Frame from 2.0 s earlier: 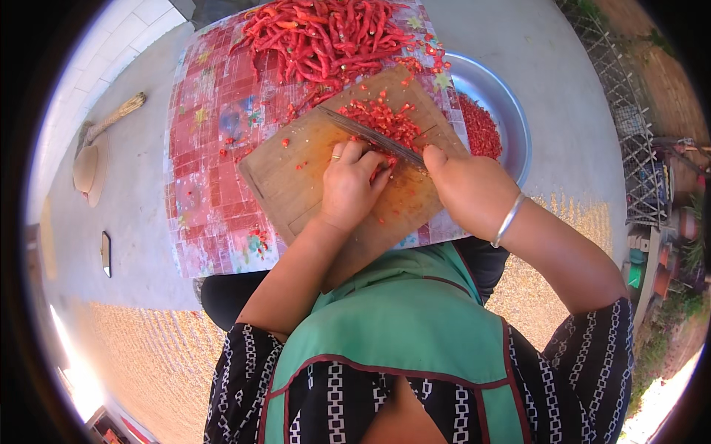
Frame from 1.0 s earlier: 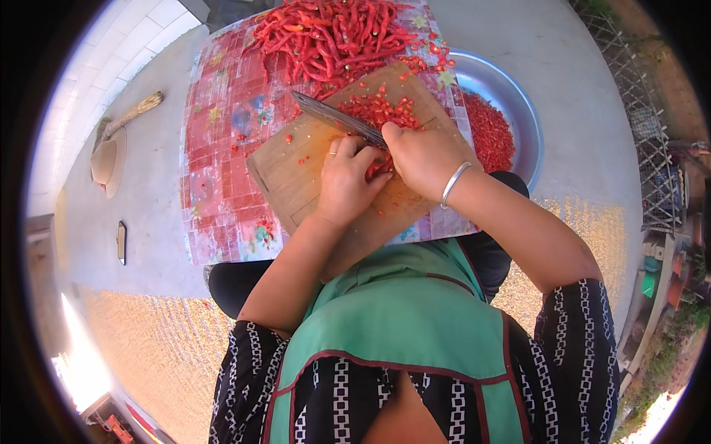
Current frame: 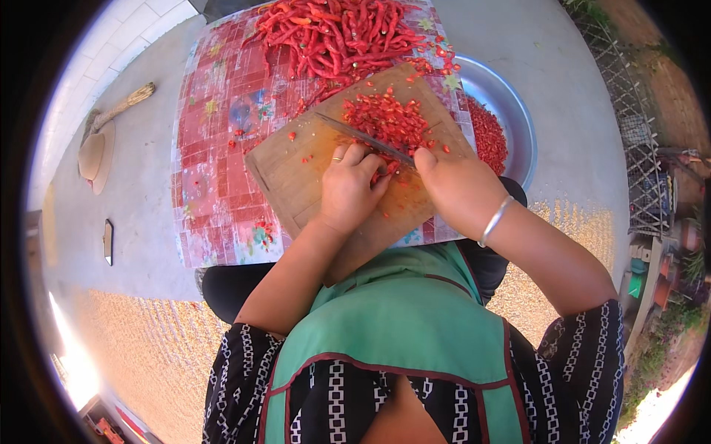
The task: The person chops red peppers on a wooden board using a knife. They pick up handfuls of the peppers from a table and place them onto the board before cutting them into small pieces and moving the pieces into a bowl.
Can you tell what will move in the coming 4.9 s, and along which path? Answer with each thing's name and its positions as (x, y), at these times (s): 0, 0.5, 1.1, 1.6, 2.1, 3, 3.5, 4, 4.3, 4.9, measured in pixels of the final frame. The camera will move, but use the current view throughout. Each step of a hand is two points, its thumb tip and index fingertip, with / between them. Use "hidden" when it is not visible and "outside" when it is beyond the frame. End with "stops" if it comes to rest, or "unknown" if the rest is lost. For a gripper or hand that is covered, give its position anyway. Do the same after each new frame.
striped steel cleaver: (367, 140) (373, 145) (374, 145) (360, 136) (352, 131) (332, 129) (366, 129) (491, 91) (429, 114) (420, 105)
small bunch of red pepper ends: (381, 170) (378, 169) (375, 170) (369, 171) (365, 171) (363, 180) (383, 184) (404, 171) (414, 152) (412, 151)
chopped red pepper pieces: (387, 119) (387, 119) (387, 119) (387, 119) (387, 119) (387, 119) (423, 120) (513, 165) hidden hidden
left hand: (386, 177)/(380, 166) (381, 177)/(377, 167) (381, 176)/(371, 166) (373, 180)/(368, 168) (373, 178)/(364, 169) (367, 184)/(363, 174) (387, 189)/(386, 178) (404, 178)/(404, 170) (412, 159)/(410, 150) (411, 161)/(410, 152)
right hand: (431, 177)/(430, 166) (436, 177)/(437, 165) (437, 176)/(437, 165) (429, 172)/(432, 162) (421, 169)/(421, 159) (391, 161)/(392, 152) (417, 166)/(419, 158) (512, 129)/(518, 123) (481, 163)/(487, 154) (465, 156)/(470, 148)

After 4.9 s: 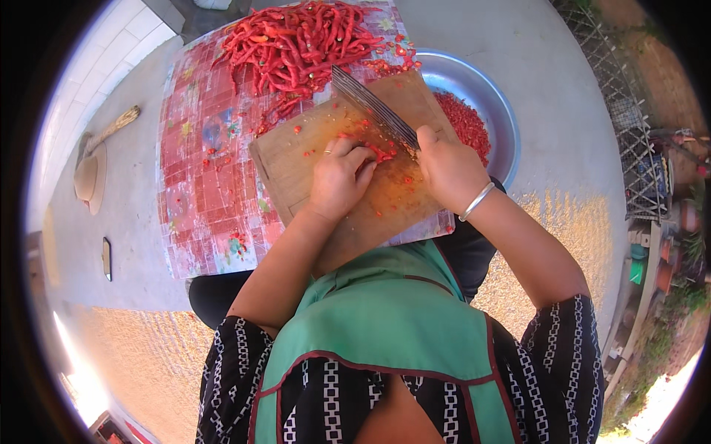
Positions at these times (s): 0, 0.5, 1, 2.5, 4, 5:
striped steel cleaver: (374, 110) (361, 116) (358, 122) (344, 129) (436, 80) (330, 157)
small bunch of red pepper ends: (373, 157) (371, 155) (369, 156) (357, 169) hidden hidden
pile of whole red peppers: (299, 44) (299, 44) (299, 44) (299, 44) (299, 44) (335, 41)
left hand: (374, 166)/(371, 158) (371, 164)/(365, 157) (367, 167)/(365, 160) (351, 175)/(352, 169) (346, 185)/(347, 179) (203, 168)/(199, 164)
right hand: (425, 156)/(429, 147) (412, 161)/(412, 153) (411, 165)/(412, 156) (400, 171)/(402, 165) (464, 119)/(470, 111) outside

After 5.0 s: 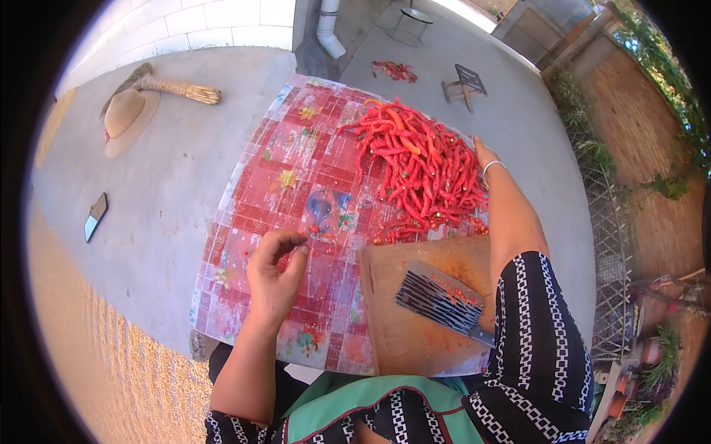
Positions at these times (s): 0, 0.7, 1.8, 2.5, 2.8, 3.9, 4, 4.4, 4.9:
pile of whole red peppers: (420, 164) (344, 190) (352, 193) stops
bunch of whole red peppers: hidden hidden (455, 175) (448, 149) (320, 232) (262, 255) (260, 254) (259, 257) (318, 250)
long orange pepper: (409, 144) (305, 177) (295, 195) stops
left hand: (302, 248)/(299, 241) (304, 258)/(304, 251) (302, 242)/(300, 236) (307, 241)/(307, 233) (329, 248)/(338, 228) (266, 227)/(269, 220) (261, 226)/(264, 219) (260, 227)/(263, 222) (314, 238)/(320, 220)
right hand: (469, 134)/(475, 144) (333, 143)/(338, 139) (451, 178)/(458, 175) (441, 161)/(442, 158) (326, 254)/(325, 234) (442, 168)/(448, 161) (445, 166)/(450, 160) (435, 178)/(437, 168) (321, 250)/(321, 237)

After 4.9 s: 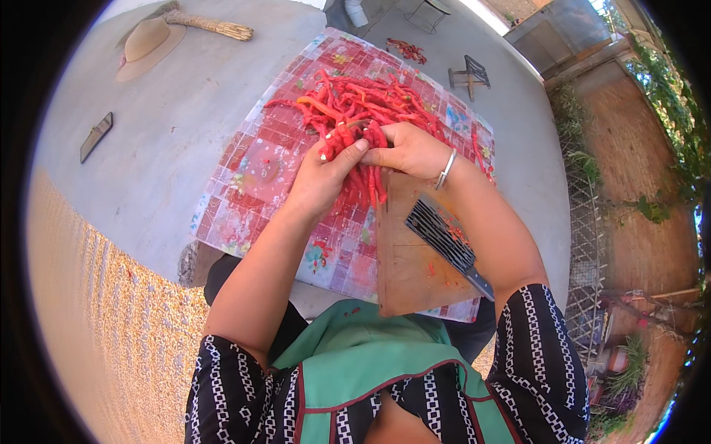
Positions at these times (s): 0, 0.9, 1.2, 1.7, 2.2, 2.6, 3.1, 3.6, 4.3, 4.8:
bunch of whole red peppers: (355, 158) (351, 157) (329, 156) (315, 159) (324, 157) (347, 163) (344, 159) (335, 160) (327, 158) (343, 159)
left hand: (360, 141)/(364, 131) (361, 152)/(364, 136) (361, 156)/(354, 140) (336, 141)/(331, 141) (346, 139)/(339, 136) (371, 160)/(370, 139) (366, 156)/(363, 134) (350, 149)/(348, 130) (341, 143)/(339, 133) (361, 144)/(361, 129)
right hand: (360, 157)/(356, 151) (363, 146)/(364, 135) (361, 172)/(339, 145) (465, 153)/(470, 148) (468, 146)/(471, 151) (367, 152)/(359, 150) (375, 152)/(370, 145) (450, 126)/(453, 126) (424, 148)/(429, 142) (360, 158)/(360, 138)

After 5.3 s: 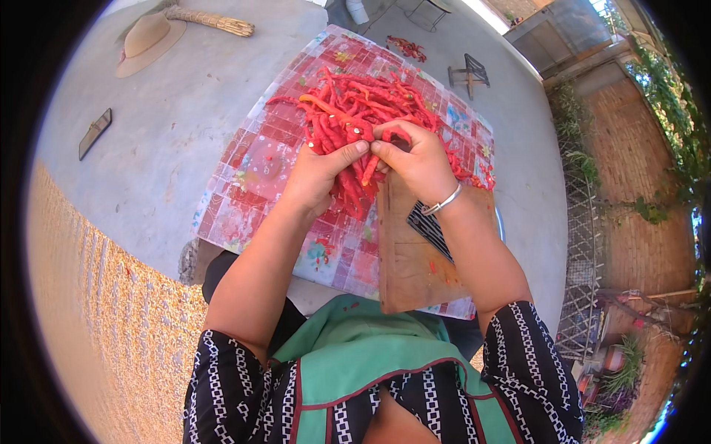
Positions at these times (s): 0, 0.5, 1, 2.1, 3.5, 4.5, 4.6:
bunch of whole red peppers: (347, 157) (343, 173) (277, 139) (300, 135) (265, 133) (336, 168) (339, 167)
long orange pepper: (327, 108) (327, 108) (337, 71) (330, 163) (304, 153) (355, 202) (357, 202)
left hand: (365, 142)/(363, 127) (354, 146)/(365, 145) (278, 109)/(287, 110) (314, 120)/(309, 111) (273, 104)/(273, 103) (360, 172)/(353, 130) (362, 174)/(357, 134)
right hand: (374, 144)/(372, 135) (374, 189)/(353, 181) (357, 100)/(357, 88) (384, 98)/(383, 87) (370, 134)/(365, 131) (357, 110)/(335, 107) (357, 113)/(336, 107)

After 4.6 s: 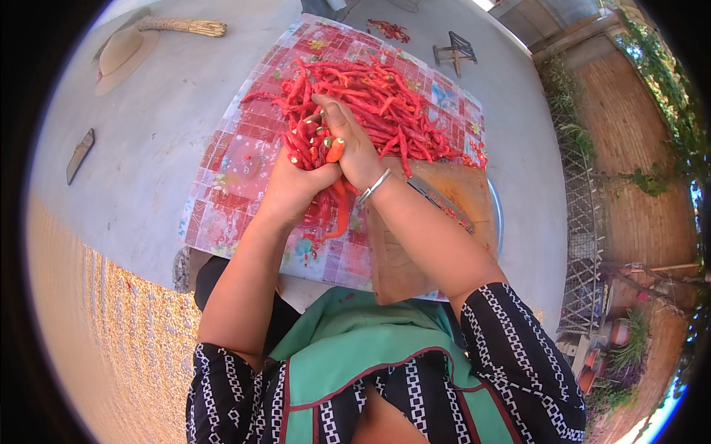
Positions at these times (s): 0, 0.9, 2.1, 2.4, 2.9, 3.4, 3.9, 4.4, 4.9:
striped steel cleaver: (439, 201) (439, 201) (439, 201) (439, 201) (439, 201) (435, 219) (498, 191) (482, 192) (480, 198)
bunch of whole red peppers: (315, 161) (260, 134) (292, 144) (305, 158) (328, 180) (308, 176) (437, 190) (438, 202) (432, 214)
long orange pepper: (339, 194) (293, 154) (314, 162) (317, 176) (345, 202) (313, 205) hidden hidden hidden
left hand: (340, 166)/(332, 125) (273, 117)/(271, 103) (296, 121)/(305, 109) (307, 130)/(314, 115) (344, 173)/(344, 140) (326, 176)/(324, 146) (438, 206)/(438, 175) (438, 222)/(441, 181) (441, 223)/(440, 177)
right hand: (328, 103)/(309, 99) (375, 136)/(381, 119) (349, 123)/(335, 96) (343, 145)/(322, 116) (337, 115)/(332, 90) (466, 266)/(472, 245) (494, 248)/(493, 229) (482, 249)/(490, 226) (463, 200)/(466, 184)

